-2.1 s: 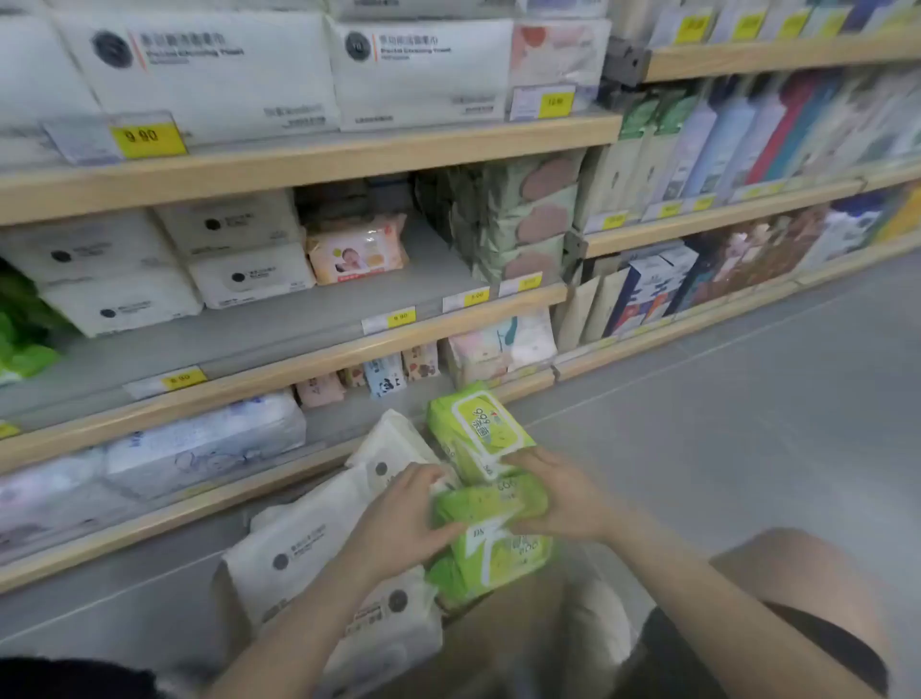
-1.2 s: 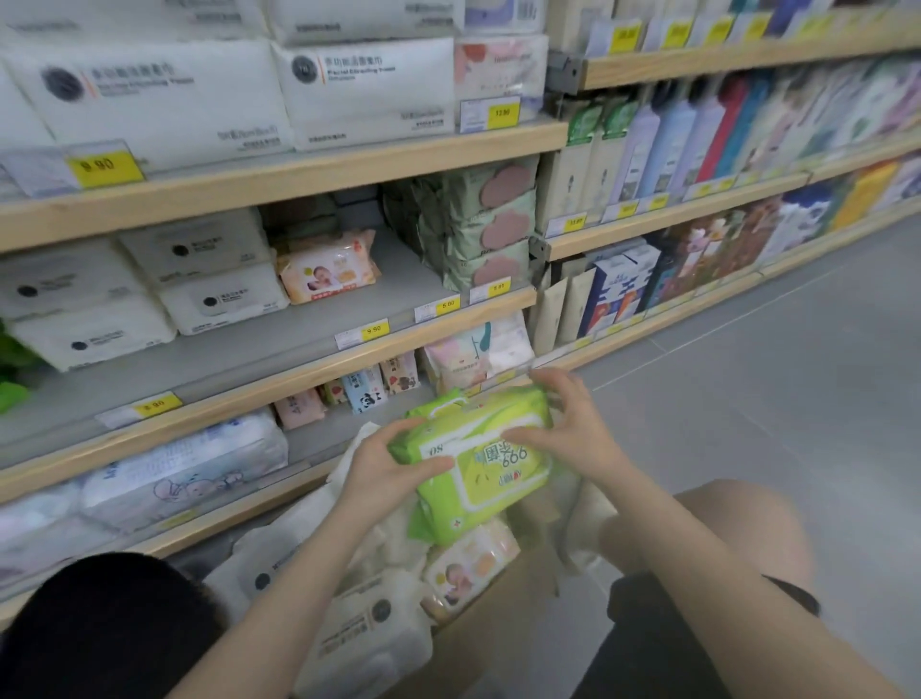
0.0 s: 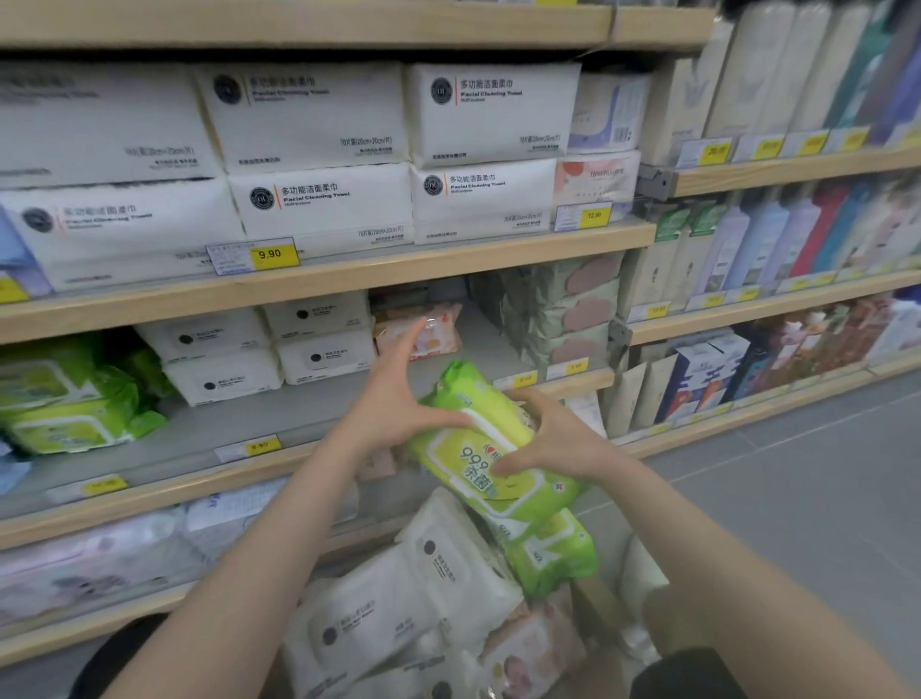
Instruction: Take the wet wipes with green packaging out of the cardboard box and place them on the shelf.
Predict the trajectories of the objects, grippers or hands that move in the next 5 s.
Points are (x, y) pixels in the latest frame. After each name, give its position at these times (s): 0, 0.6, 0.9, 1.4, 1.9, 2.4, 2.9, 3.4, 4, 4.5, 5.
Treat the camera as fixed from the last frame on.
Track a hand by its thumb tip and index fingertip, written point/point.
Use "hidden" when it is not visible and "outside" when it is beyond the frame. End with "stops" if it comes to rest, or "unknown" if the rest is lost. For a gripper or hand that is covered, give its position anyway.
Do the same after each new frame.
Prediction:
green wet wipes pack: (494, 454) (470, 465) (452, 476) (439, 480) (400, 469) (146, 520) outside outside outside outside (40, 484)
green wet wipes pack: (548, 551) (548, 551) (548, 551) (532, 525) (542, 493) (344, 423) (83, 443) (81, 447) (38, 461) (45, 466) (45, 466)
left hand: (472, 424)/(430, 323) (459, 498)/(459, 410) (446, 508)/(440, 428) (438, 505)/(424, 445) (399, 500)/(383, 434) (153, 558)/(104, 485) outside outside outside outside outside
right hand: (491, 469)/(501, 395) (492, 497)/(485, 416) (499, 473)/(505, 428) (518, 518)/(529, 508) (525, 498)/(544, 454) (345, 445)/(332, 381) (93, 462)/(56, 401) (94, 463)/(49, 416) (65, 474)/(49, 426) (10, 577)/outside (82, 486)/(93, 426)

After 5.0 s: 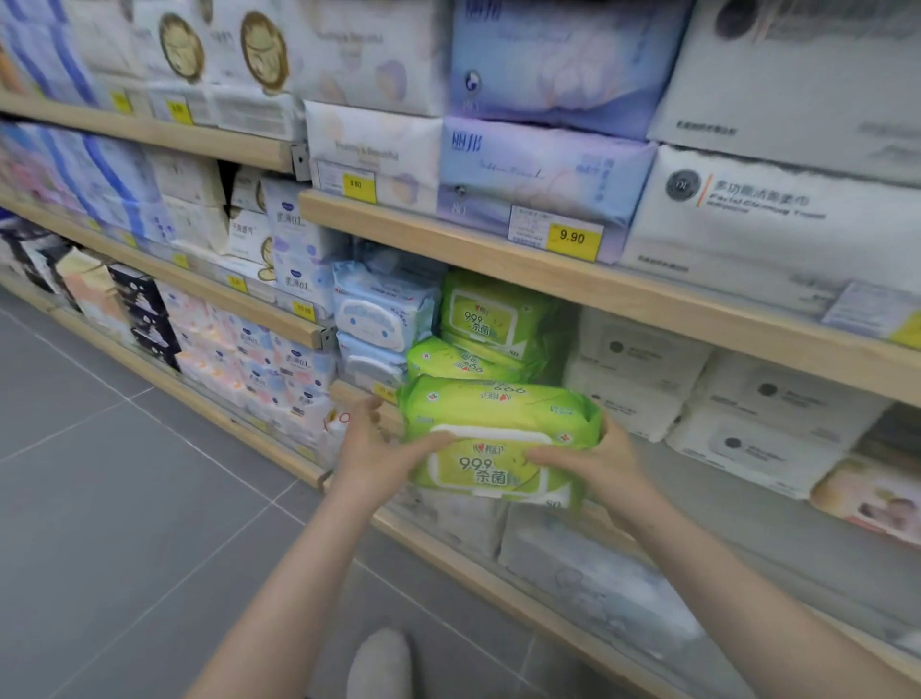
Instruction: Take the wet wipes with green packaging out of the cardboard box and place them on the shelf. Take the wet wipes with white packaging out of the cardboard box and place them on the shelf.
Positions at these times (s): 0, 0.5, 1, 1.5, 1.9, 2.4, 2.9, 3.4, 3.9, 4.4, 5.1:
green wet wipes pack: (499, 440) (471, 337) (477, 339) stops
white wet wipes pack: outside outside outside outside outside outside outside outside outside outside (649, 427)
white wet wipes pack: outside outside outside outside outside outside outside outside outside (574, 597) (484, 489)
left hand: (464, 443)/(394, 397) (439, 352)/(417, 322) (439, 342)/(386, 319) outside/(680, 633) outside outside outside outside outside outside/(665, 609) (500, 525)/(505, 434)
right hand: (527, 466)/(555, 407) (487, 350)/(523, 327) (522, 357)/(566, 335) (800, 670)/(819, 610) outside outside outside outside outside outside (651, 459)/(661, 379)

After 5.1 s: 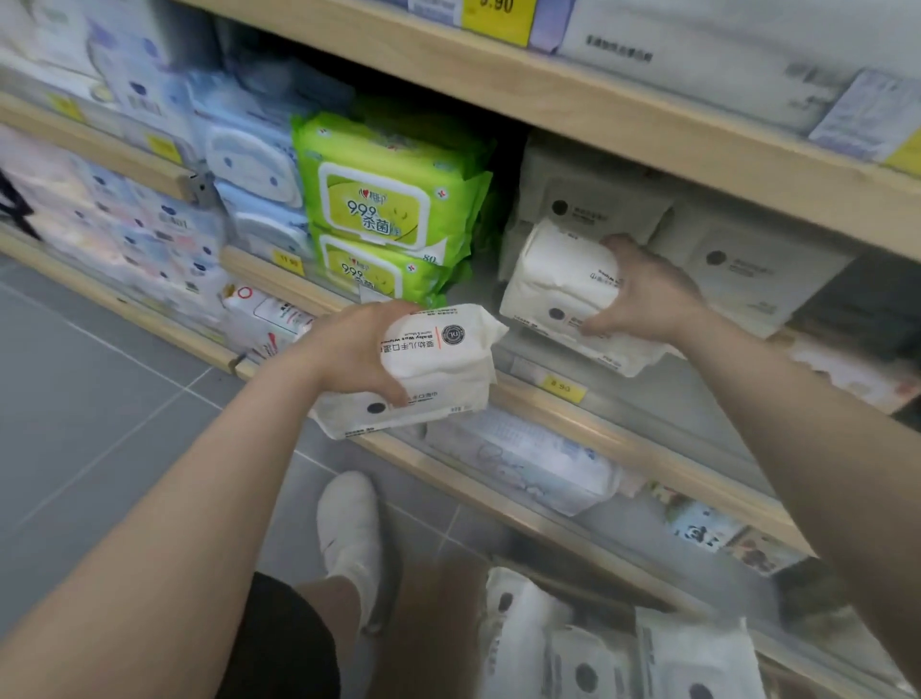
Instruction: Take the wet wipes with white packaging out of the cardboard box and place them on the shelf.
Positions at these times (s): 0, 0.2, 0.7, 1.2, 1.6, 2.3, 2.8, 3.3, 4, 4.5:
white wet wipes pack: (583, 298) (561, 305) (556, 300) (538, 282) (554, 287) (554, 287) (551, 287) (539, 284) (537, 273) (537, 273)
white wet wipes pack: (410, 370) (414, 369) (416, 375) (427, 377) (526, 437) (695, 375) (684, 369) (680, 340) (697, 349) (697, 349)
white wet wipes pack: (698, 660) (698, 660) (698, 660) (698, 660) (698, 660) (698, 660) (698, 660) (698, 660) (698, 660) (669, 696)
white wet wipes pack: (590, 667) (590, 667) (590, 667) (590, 667) (590, 667) (590, 667) (590, 667) (590, 667) (590, 667) outside
left hand: (407, 403)/(419, 305) (411, 399)/(423, 306) (414, 408)/(429, 320) (422, 411)/(443, 323) (523, 482)/(561, 377) (652, 364)/(636, 346) (595, 325)/(615, 263) (566, 338)/(598, 277) (657, 496)/(657, 431) outside/(608, 643)
right hand: (579, 331)/(601, 242) (555, 328)/(572, 260) (586, 327)/(585, 280) (538, 332)/(551, 261) (572, 472)/(577, 384) (739, 411)/(769, 359) (689, 406)/(707, 337) (685, 371)/(691, 310) (735, 499)/(756, 440) outside

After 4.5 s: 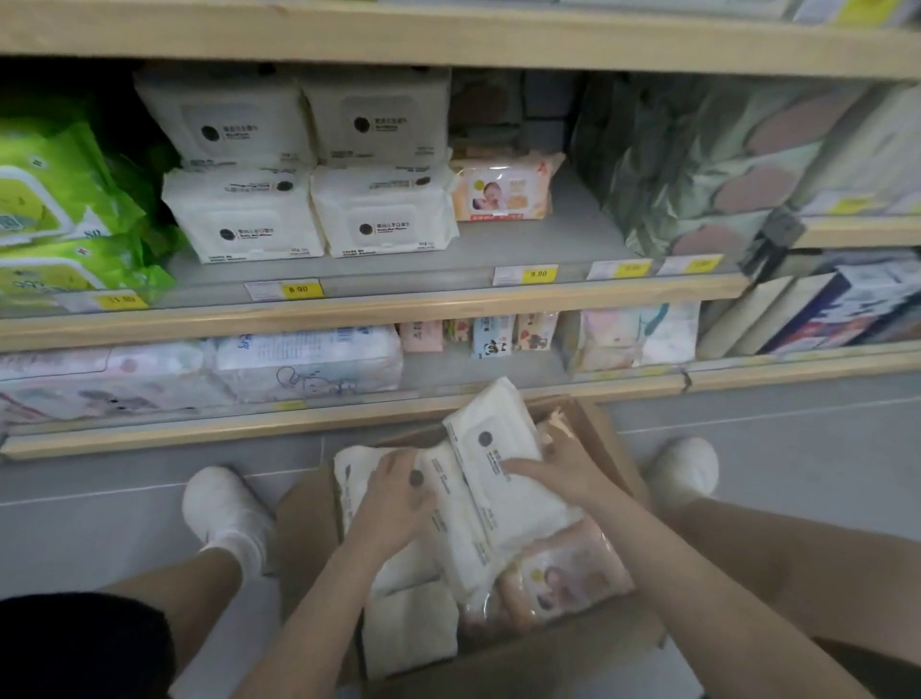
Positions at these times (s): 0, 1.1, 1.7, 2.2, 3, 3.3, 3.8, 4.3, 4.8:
white wet wipes pack: (504, 461) (595, 456) (586, 427) (432, 301) (237, 245) (231, 242) (214, 236) (214, 236) (229, 238)
white wet wipes pack: (453, 519) (455, 521) (433, 469) (206, 374) (109, 338) (109, 347) (214, 348) (420, 290) (393, 223)
left hand: (432, 490)/(420, 449) (481, 484)/(444, 464) (437, 441)/(386, 410) (181, 359)/(115, 343) (68, 325)/outside (68, 335)/(7, 333) (144, 339)/(114, 314) (275, 248)/(261, 235) (298, 287)/(283, 204)
right hand: (498, 467)/(531, 446) (589, 466)/(628, 443) (580, 444)/(618, 409) (422, 331)/(437, 256) (242, 264)/(221, 186) (222, 260)/(219, 185) (213, 381)/(182, 283) (410, 319)/(394, 224) (392, 243)/(360, 163)

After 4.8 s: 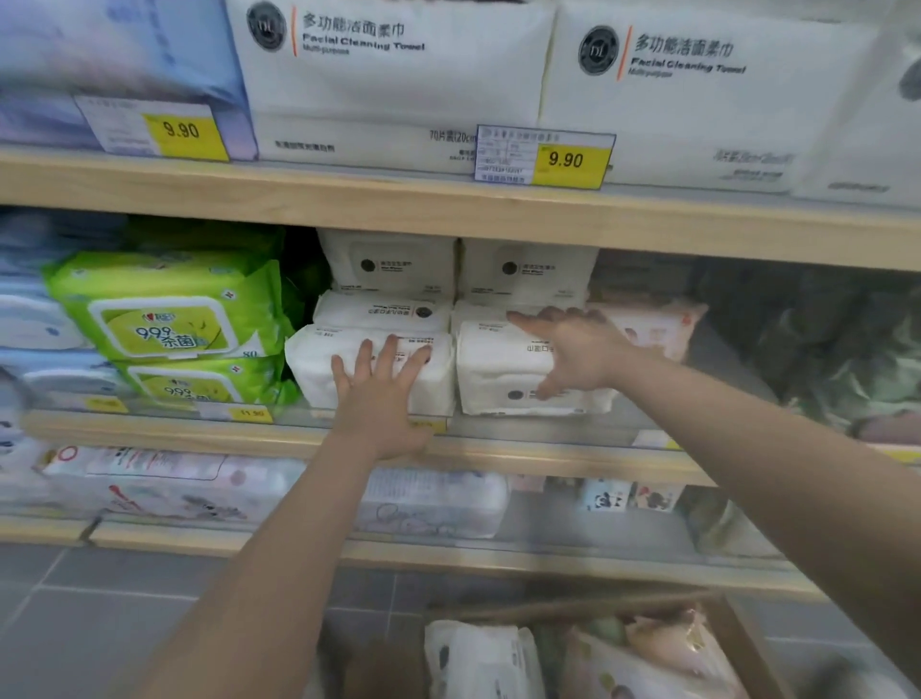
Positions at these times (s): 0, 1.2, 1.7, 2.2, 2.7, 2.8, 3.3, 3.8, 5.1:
white wet wipes pack: (530, 366) (525, 384) stops
white wet wipes pack: (482, 663) (482, 663) outside outside outside outside outside outside outside
left hand: (426, 425)/(427, 340) (475, 692)/(442, 619) outside/(439, 677) outside/(500, 648) outside/(549, 642) outside/(551, 639) outside/(567, 616) outside/(545, 601) outside
right hand: (532, 392)/(508, 308) outside/(552, 643) outside outside outside/(618, 635) outside/(636, 625) outside/(696, 540) outside/(646, 625) outside/(758, 670)

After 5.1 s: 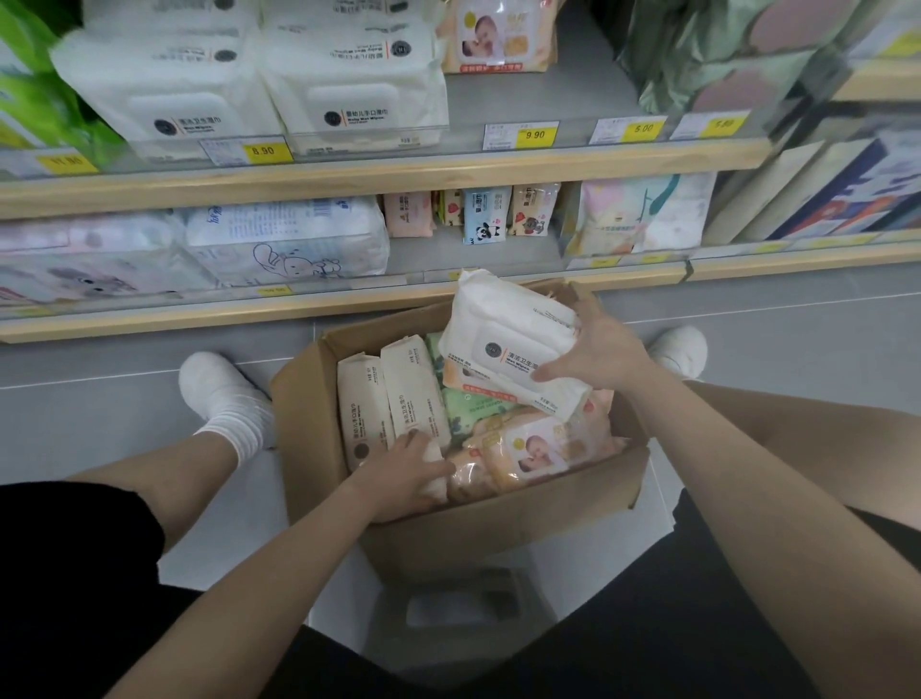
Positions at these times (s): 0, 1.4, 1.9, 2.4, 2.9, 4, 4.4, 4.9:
white wet wipes pack: (515, 343) (291, 43) outside outside outside stops
white wet wipes pack: (420, 478) (107, 212) (36, 193) (59, 205) (144, 213) outside outside outside
left hand: (438, 498)/(453, 465) (11, 165)/(18, 138) outside outside outside/(12, 126) (248, 92)/(218, 24) (260, 83)/(237, 34) (284, 120)/(243, 48)
right hand: (531, 375)/(568, 304) (329, 104)/outside outside outside (161, 183)/(111, 88) (338, 70)/outside (333, 8)/outside (329, 33)/outside

